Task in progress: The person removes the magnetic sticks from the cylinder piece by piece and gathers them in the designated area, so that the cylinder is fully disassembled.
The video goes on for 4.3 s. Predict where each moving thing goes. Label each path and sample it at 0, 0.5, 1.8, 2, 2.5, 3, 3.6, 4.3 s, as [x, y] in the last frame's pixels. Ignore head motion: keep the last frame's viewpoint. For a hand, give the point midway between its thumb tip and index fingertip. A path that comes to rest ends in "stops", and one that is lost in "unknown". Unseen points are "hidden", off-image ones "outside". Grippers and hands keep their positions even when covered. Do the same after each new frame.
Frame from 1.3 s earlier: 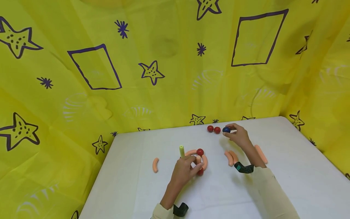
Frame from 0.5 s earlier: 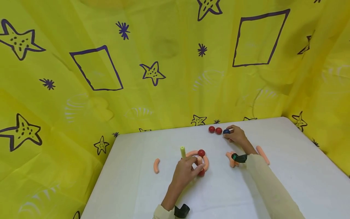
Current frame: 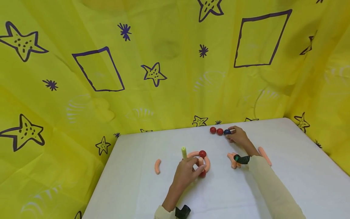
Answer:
straight peach stick: [201, 162] [201, 162] [201, 164] [201, 164] [207, 164] [209, 163] [208, 163] [208, 157]
right hand: [231, 133] [231, 132] [201, 163] [202, 166] [209, 164] [207, 170] [208, 171] [209, 164]

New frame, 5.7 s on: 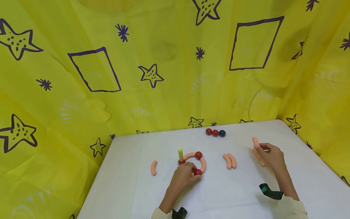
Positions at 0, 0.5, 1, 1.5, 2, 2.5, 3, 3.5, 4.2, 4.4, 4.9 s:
straight peach stick: [257, 145] [264, 152] [262, 154] stops
left hand: [202, 175] [202, 175] [201, 175] [201, 175] [202, 174] [201, 174] [200, 169] [185, 172] [183, 162] stops
right hand: [261, 146] [270, 154] [269, 155] [270, 155] [270, 154] [273, 153] [267, 142] [219, 146] [182, 158] stops

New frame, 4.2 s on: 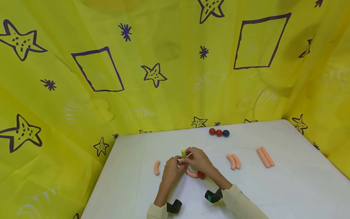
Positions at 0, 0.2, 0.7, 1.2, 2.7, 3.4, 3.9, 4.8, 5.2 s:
straight lime-green stick: [184, 154] [184, 154] [184, 154] [187, 153] [193, 149] [214, 140] [239, 139] [271, 150] [269, 151]
right hand: [186, 158] [185, 160] [186, 160] [188, 158] [192, 153] [217, 141] [242, 140] [278, 154] [277, 155]

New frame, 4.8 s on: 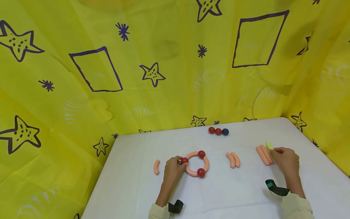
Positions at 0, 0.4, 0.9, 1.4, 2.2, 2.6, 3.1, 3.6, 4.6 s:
red ball: [201, 154] [201, 154] [201, 154] [201, 154] [201, 154] [198, 154] [195, 156] stops
red ball: [201, 173] [201, 173] [201, 173] [201, 173] [201, 173] [208, 172] stops
red ball: [184, 161] [184, 161] [184, 161] [184, 161] [185, 161] [188, 169] [190, 175] [190, 177] [188, 178]
curved peach stick: [192, 155] [192, 155] [192, 155] [192, 155] [192, 154] [190, 158] [189, 162] stops
curved peach stick: [191, 173] [191, 173] [191, 173] [191, 173] [191, 173] [197, 176] [202, 179] stops
right hand: [277, 151] [276, 152] [277, 149] [231, 145] [204, 155] [201, 155] [196, 157] [196, 158] [199, 155]

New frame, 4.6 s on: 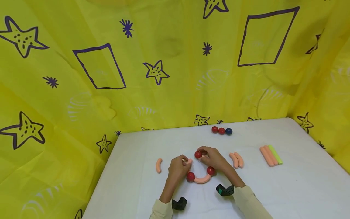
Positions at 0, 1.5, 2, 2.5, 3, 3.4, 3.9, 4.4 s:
red ball: [198, 155] [198, 155] [198, 155] [196, 154] [195, 154] [193, 152] stops
red ball: [211, 171] [211, 171] [210, 169] [211, 166] [210, 165] [211, 160] [210, 153] [211, 153]
red ball: [190, 177] [190, 177] [190, 177] [193, 176] [193, 176] [199, 174] [206, 170] [205, 170]
curved peach stick: [189, 162] [188, 164] [187, 164] [187, 164] [188, 164] [189, 166] [196, 168] [197, 170]
curved peach stick: hidden [206, 159] [206, 160] [205, 157] [205, 156] [203, 153] [202, 149] [202, 149]
curved peach stick: [203, 181] [202, 181] [202, 180] [205, 178] [205, 177] [209, 172] [214, 165] hidden
left hand: [192, 163] [190, 163] [190, 163] [191, 164] [191, 164] [194, 164] [202, 170] [203, 171]
right hand: [201, 155] [208, 161] [210, 171] [210, 165] [210, 164] [211, 159] [212, 154] [207, 172]

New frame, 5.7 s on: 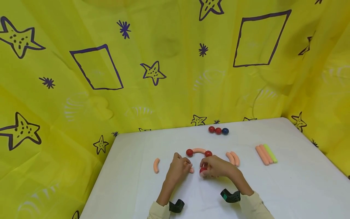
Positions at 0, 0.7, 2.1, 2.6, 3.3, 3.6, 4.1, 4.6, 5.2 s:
red ball: [189, 153] [190, 152] [189, 152] [189, 153] [189, 153] [190, 154] [191, 164] [191, 165] [185, 161]
red ball: [203, 171] [203, 172] [204, 172] [204, 172] [203, 172] [204, 173] [204, 186] stops
curved peach stick: [190, 168] [186, 166] [152, 164] stops
curved peach stick: [199, 150] [199, 151] [199, 151] [199, 150] [199, 151] [199, 151] [200, 161] stops
curved peach stick: hidden [211, 167] [211, 168] [211, 168] [211, 169] [210, 170] [213, 180] stops
left hand: [193, 166] [186, 170] [154, 161] [153, 162] [163, 155] [181, 159] [193, 164] [195, 165] [188, 162]
right hand: [203, 172] [209, 155] [209, 155] [209, 155] [207, 154] [206, 154] [205, 163] [200, 163] [201, 163]

